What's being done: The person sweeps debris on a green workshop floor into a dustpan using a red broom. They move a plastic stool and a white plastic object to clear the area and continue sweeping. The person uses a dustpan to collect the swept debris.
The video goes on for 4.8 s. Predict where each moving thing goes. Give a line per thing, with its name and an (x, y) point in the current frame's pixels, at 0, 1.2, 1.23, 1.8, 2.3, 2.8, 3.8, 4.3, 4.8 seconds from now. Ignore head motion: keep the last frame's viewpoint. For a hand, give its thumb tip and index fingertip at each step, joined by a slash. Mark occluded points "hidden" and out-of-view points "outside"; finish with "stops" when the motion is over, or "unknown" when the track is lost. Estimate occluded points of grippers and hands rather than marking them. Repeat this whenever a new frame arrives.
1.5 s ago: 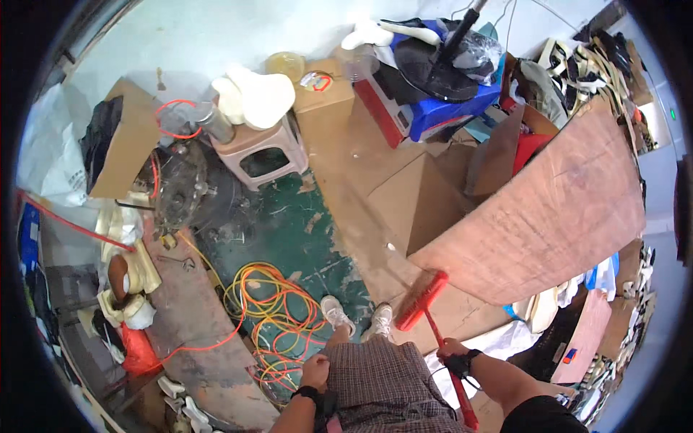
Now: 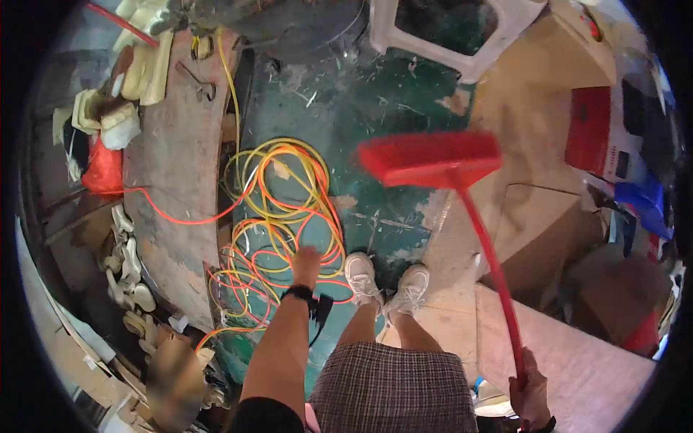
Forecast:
red broom: (468, 204) (383, 256) (380, 259) (318, 260) (252, 288) (118, 228) (119, 224) (125, 181) (99, 170)
bundle of orange and yellow hoses: (281, 222) (241, 325) (238, 336) (115, 376) (44, 262) (103, 368) (172, 369) (194, 359) (209, 342)
left hand: (314, 258)/(311, 259) (253, 384)/(247, 382) (246, 392)/(241, 389) unknown
right hand: (515, 379)/(529, 345) (475, 378)/(476, 352) (481, 390)/(482, 362) (403, 372)/(406, 343) (330, 392)/(329, 368) (149, 241)/(143, 229) (114, 243)/(123, 222) (143, 210)/(145, 189) (110, 179)/(116, 165)

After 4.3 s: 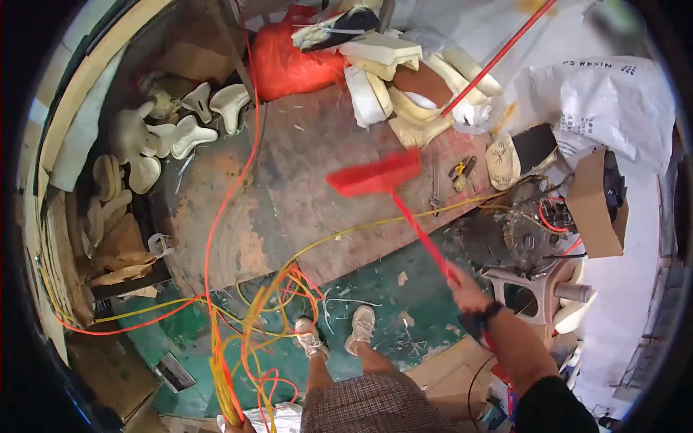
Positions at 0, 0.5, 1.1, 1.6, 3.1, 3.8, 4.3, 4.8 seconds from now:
red broom: (403, 208) (404, 167) (431, 188) (313, 175) (419, 236) (451, 361) (396, 376) (407, 368)
bundle of orange and yellow hoses: (247, 346) (271, 340) (276, 348) (270, 359) (265, 356) (584, 196) (472, 403) (472, 69)
left hand: (241, 415)/(237, 424) (265, 414)/(252, 415) (274, 414)/(260, 410) (282, 424)/(274, 426) (228, 407)/(221, 404) unknown
right hand: (447, 285)/(443, 268) (448, 238)/(443, 225) (469, 255)/(464, 244) (392, 247)/(387, 231) (449, 339)/(450, 323) outside/(438, 428) outside/(403, 429) (400, 430)/(401, 420)

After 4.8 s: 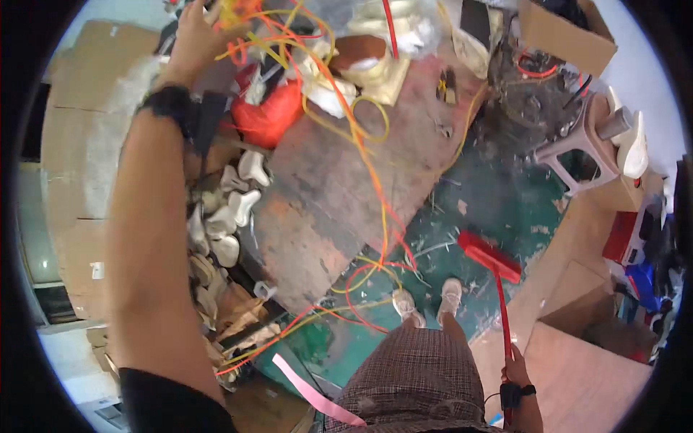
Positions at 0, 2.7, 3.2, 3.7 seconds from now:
red broom: (499, 287) (270, 249) (266, 210) (276, 251)
bundle of orange and yellow hoses: (298, 60) (192, 228) (201, 228) (210, 227)
left hand: (235, 19)/outside (130, 189)/(128, 185) unknown
right hand: (508, 356)/(510, 345) (313, 288)/(305, 272) (294, 239)/(285, 226) (314, 275)/(307, 260)

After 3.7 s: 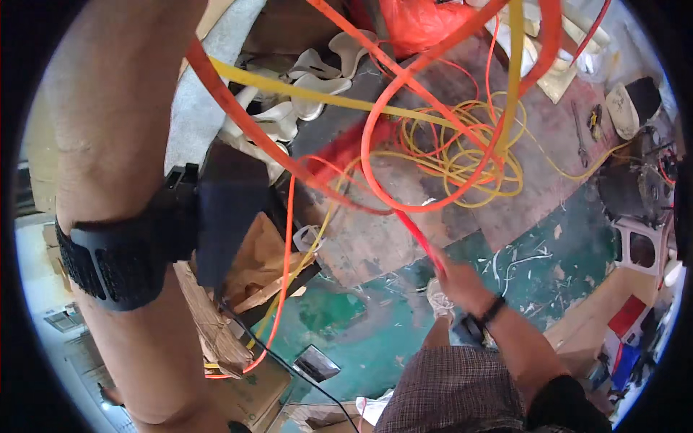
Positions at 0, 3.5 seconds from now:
red broom: (392, 206) (462, 292)
bundle of orange and yellow hoses: (455, 135) (478, 127)
right hand: (449, 265)/(446, 240) (494, 391)/(497, 372)

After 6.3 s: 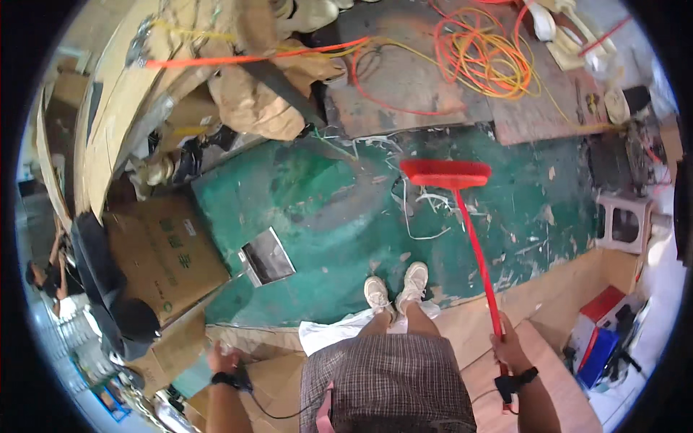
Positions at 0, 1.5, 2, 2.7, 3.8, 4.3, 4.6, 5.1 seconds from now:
red broom: (465, 214) (301, 179) (368, 236) (237, 212) (243, 223) (385, 220) (329, 186) (335, 193)
long-handled metal dustpan: (265, 258) (279, 282) (279, 285) (279, 286) (285, 278) (285, 284) (297, 291) (307, 274)
left hand: (220, 343)/(220, 343) (214, 356)/(222, 357) (236, 359)/(233, 356) (252, 359)/(249, 357) (246, 356)/(244, 356) (246, 357)/(245, 354) (253, 357)/(252, 354) (261, 359)/(260, 356)
right hand: (492, 329)/(502, 306) (335, 207)/(328, 193) (448, 324)/(444, 301) (335, 257)/(322, 237) (298, 248)/(285, 235) (467, 299)/(459, 274) (390, 243)/(384, 225) (413, 258)/(404, 237)

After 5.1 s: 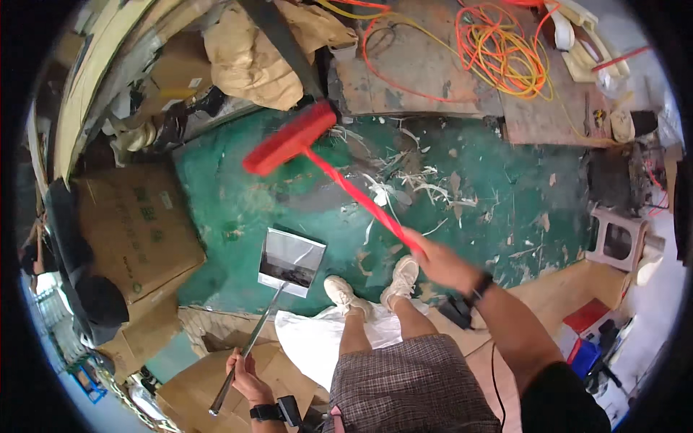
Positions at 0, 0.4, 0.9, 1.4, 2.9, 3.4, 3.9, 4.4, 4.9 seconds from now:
red broom: (334, 174) (352, 185) (310, 188) (299, 262) (535, 239) (429, 273) (438, 223) (318, 281) (356, 270)
long-handled metal dustpan: (290, 263) (288, 260) (282, 264) (278, 270) (346, 229) (336, 229) (319, 233) (307, 242) (286, 253)
left hand: (238, 357)/(237, 354) (232, 355)/(231, 352) (232, 349)/(232, 347) (224, 327)/(225, 329) (275, 269)/(271, 261) (282, 256)/(281, 249) (258, 275)/(256, 269) (247, 270)/(246, 266) (243, 291)/(240, 286)
right hand: (416, 255)/(408, 231) (430, 282)/(426, 256) (390, 270)/(385, 244) (394, 319)/(379, 295) (534, 335)/(538, 321) (420, 379)/(435, 352) (433, 344)/(449, 313) (379, 402)/(383, 372) (368, 379)/(378, 351)

